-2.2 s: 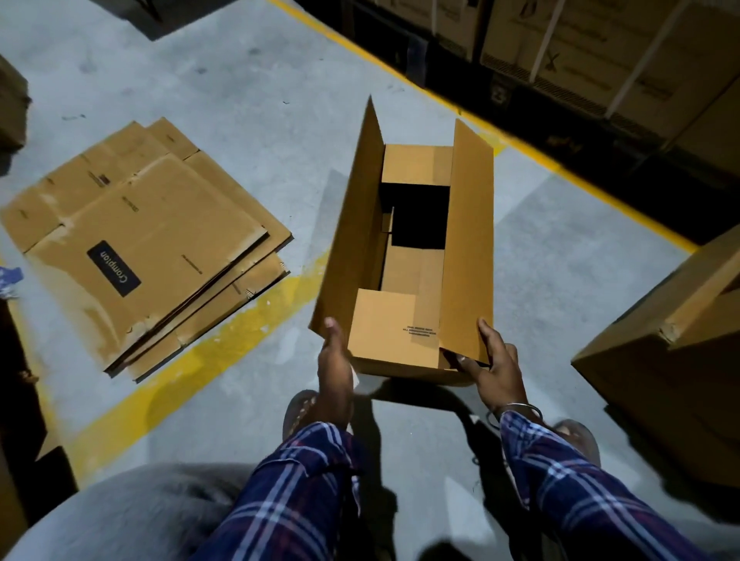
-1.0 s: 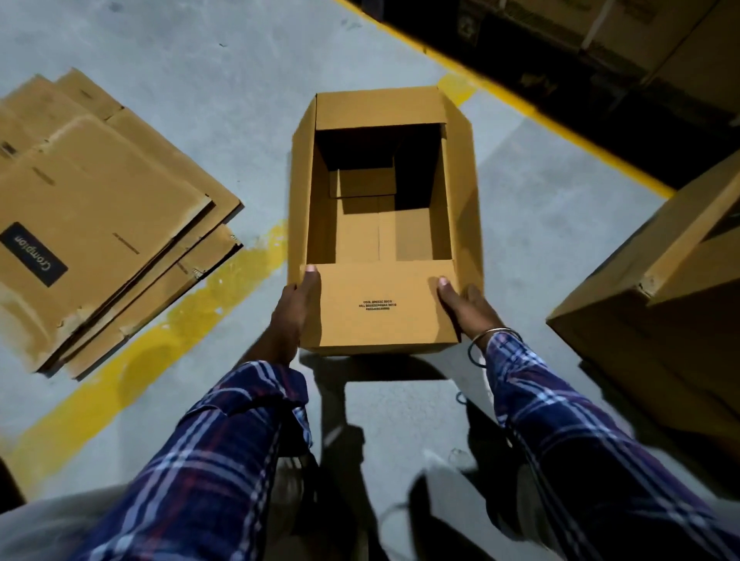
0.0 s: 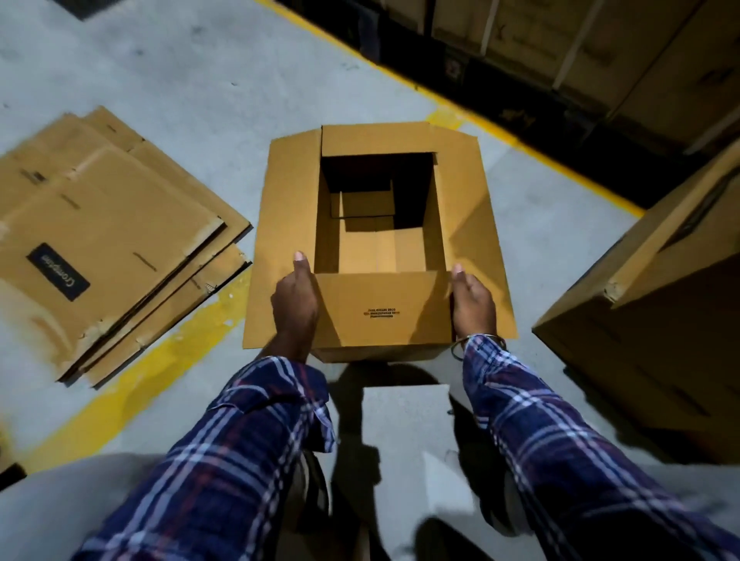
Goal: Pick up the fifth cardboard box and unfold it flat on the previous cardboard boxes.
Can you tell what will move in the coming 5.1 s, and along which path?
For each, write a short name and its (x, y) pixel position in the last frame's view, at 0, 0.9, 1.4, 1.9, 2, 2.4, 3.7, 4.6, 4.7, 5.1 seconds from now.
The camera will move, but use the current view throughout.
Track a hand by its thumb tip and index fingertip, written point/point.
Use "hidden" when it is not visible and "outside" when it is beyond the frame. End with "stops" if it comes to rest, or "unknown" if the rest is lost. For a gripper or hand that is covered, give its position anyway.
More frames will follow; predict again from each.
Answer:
brown Crompton cardboard box: (379, 237) (379, 254) (377, 244) (384, 253) (384, 251) (371, 243) (387, 302) (391, 282) (392, 287) (399, 299)
left hand: (297, 255)/(319, 289) (363, 374)/(362, 349) (369, 360)/(369, 346) (366, 314)/(379, 276) (365, 311)/(382, 268) (395, 317)/(389, 277) (352, 283)/(345, 249) (343, 270)/(337, 247) (339, 270)/(337, 240) unknown
right hand: (459, 265)/(449, 296) (417, 378)/(416, 346) (416, 359)/(409, 352) (409, 371)/(399, 347) (395, 376)/(389, 350) (377, 358)/(391, 357) (368, 252)/(377, 242) (363, 186)/(370, 143) (363, 188)/(368, 155) (374, 176)/(378, 169)

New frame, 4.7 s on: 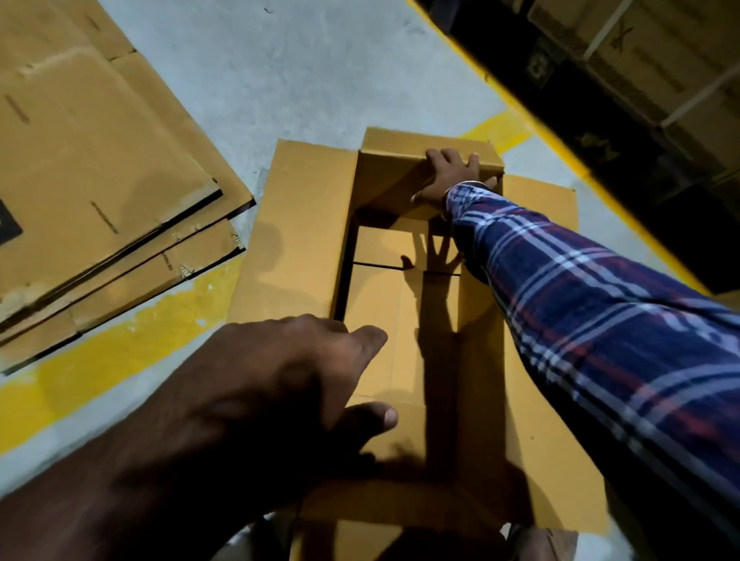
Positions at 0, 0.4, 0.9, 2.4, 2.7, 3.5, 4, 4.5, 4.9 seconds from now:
brown Crompton cardboard box: (419, 330) (423, 344) (420, 347) (432, 347) (458, 326) (391, 218) (464, 311) (453, 323) (455, 339)
right hand: (414, 197)/(429, 154) (430, 184)/(436, 175) (414, 234)/(435, 192) (334, 546)/(307, 516) (343, 495)/(321, 472) (349, 452)/(323, 425) (575, 475)/(550, 412) (518, 482)/(477, 469) (496, 431)/(529, 426)

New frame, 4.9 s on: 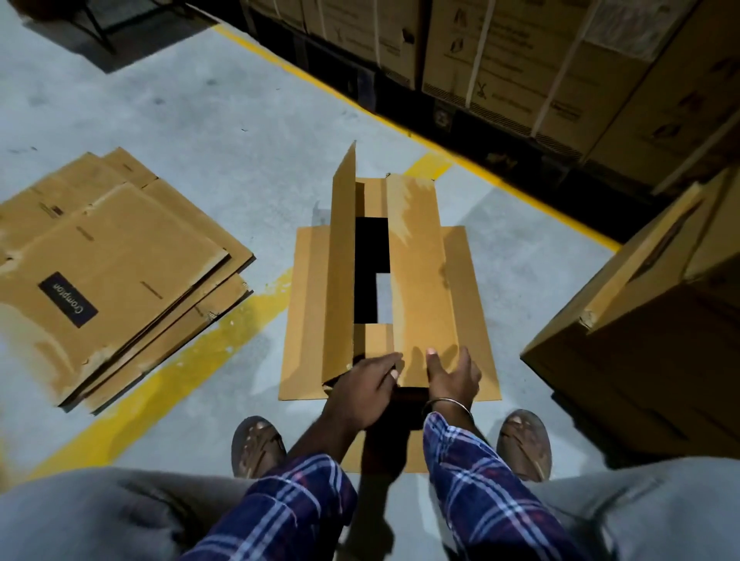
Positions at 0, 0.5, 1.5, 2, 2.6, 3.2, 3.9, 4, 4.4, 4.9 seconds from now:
left hand: (394, 371)/(401, 353) (318, 337)/(287, 312) (349, 342)/(342, 360) (343, 356)/(322, 360) (360, 352)/(323, 333) (326, 330)/(327, 342) (360, 419)/(347, 382) (362, 444)/(355, 395) (373, 398)/(371, 396) (374, 394)/(369, 397)
right hand: (430, 350)/(461, 349) (377, 381)/(443, 343) (400, 370)/(442, 339) (519, 342)/(531, 334) (462, 339)/(493, 365) (462, 341)/(460, 346) (432, 422)/(416, 389) (423, 435)/(411, 396) (414, 405)/(407, 400) (412, 403)/(406, 396)

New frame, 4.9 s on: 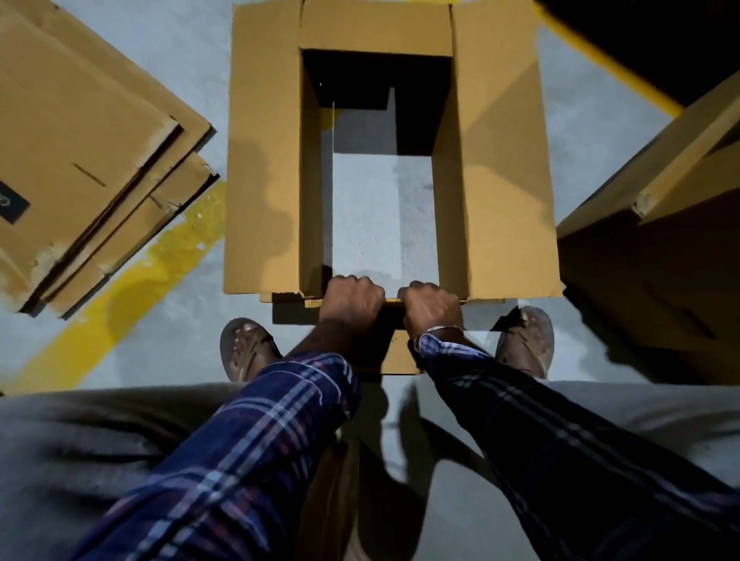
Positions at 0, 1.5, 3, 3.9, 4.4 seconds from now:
brown Crompton cardboard box: (385, 168) (390, 199) (388, 216) (400, 177) (378, 81)
left hand: (370, 297)/(365, 299) (354, 225)/(355, 189) (317, 214)/(309, 158) (326, 223)/(367, 338) (110, 164)/(294, 226)
right hand: (414, 306)/(407, 297) (409, 21)/outside (332, 372)/(346, 342) (444, 114)/(438, 69) (453, 173)/(472, 137)

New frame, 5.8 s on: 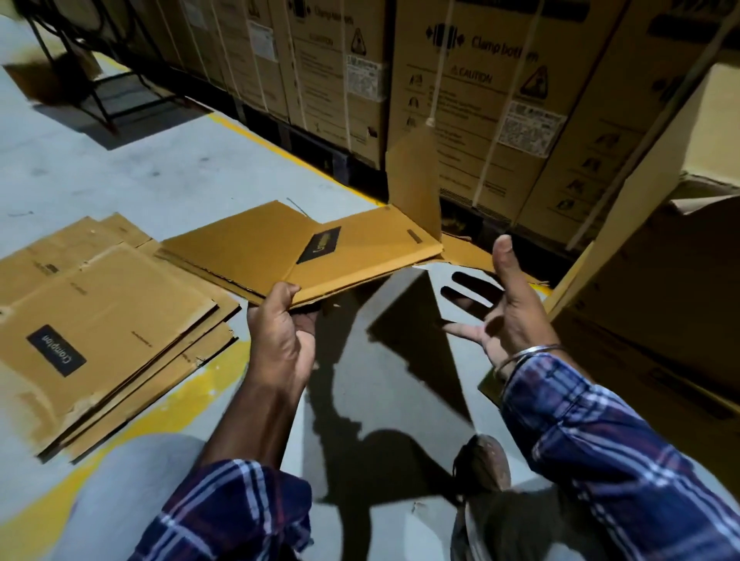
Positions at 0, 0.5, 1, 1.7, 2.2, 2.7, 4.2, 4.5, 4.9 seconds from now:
brown Crompton cardboard box: (330, 249) (330, 232) (375, 270) (382, 284) (364, 277) (188, 280) (168, 382) (110, 316) (221, 253)
left hand: (304, 289)/(300, 282) (307, 290)/(298, 293) (341, 321)/(342, 318) (279, 321)/(269, 310) (240, 307)/(235, 305) (50, 378)/(33, 379) (112, 504)/(100, 524) (8, 416)/outside (124, 292)/(119, 288)
right hand: (497, 238)/(483, 258) (469, 250)/(470, 261) (457, 274)/(496, 295) (463, 313)/(470, 312) (458, 279)/(469, 280) (288, 313)/(297, 309) (254, 397)/(264, 401) (196, 301)/(206, 298) (332, 276)/(336, 274)

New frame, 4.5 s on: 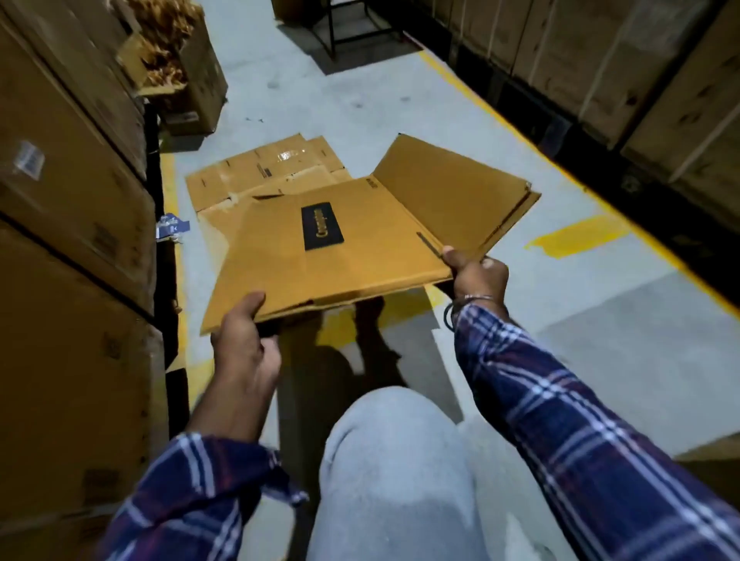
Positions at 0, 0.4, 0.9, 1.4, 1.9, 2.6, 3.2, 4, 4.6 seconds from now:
brown Crompton cardboard box: (358, 237) (506, 208) (561, 307) (574, 344) (667, 180) (615, 355) (595, 323) (335, 265) (309, 261)
left hand: (266, 297)/(253, 297) (432, 225)/(406, 216) (684, 387)/(626, 364) (573, 364)/(486, 356) (542, 299)/(549, 303) (508, 379)/(511, 369) (504, 334)/(498, 321) (262, 385)/(258, 372) (264, 351)/(246, 348)
right hand: (439, 250)/(445, 250) (602, 273)/(611, 274) (674, 368)/(674, 382) (665, 390)/(692, 395) outside (703, 446)/(659, 416) (724, 416)/(703, 415) (398, 319)/(413, 318) (369, 313)/(371, 307)

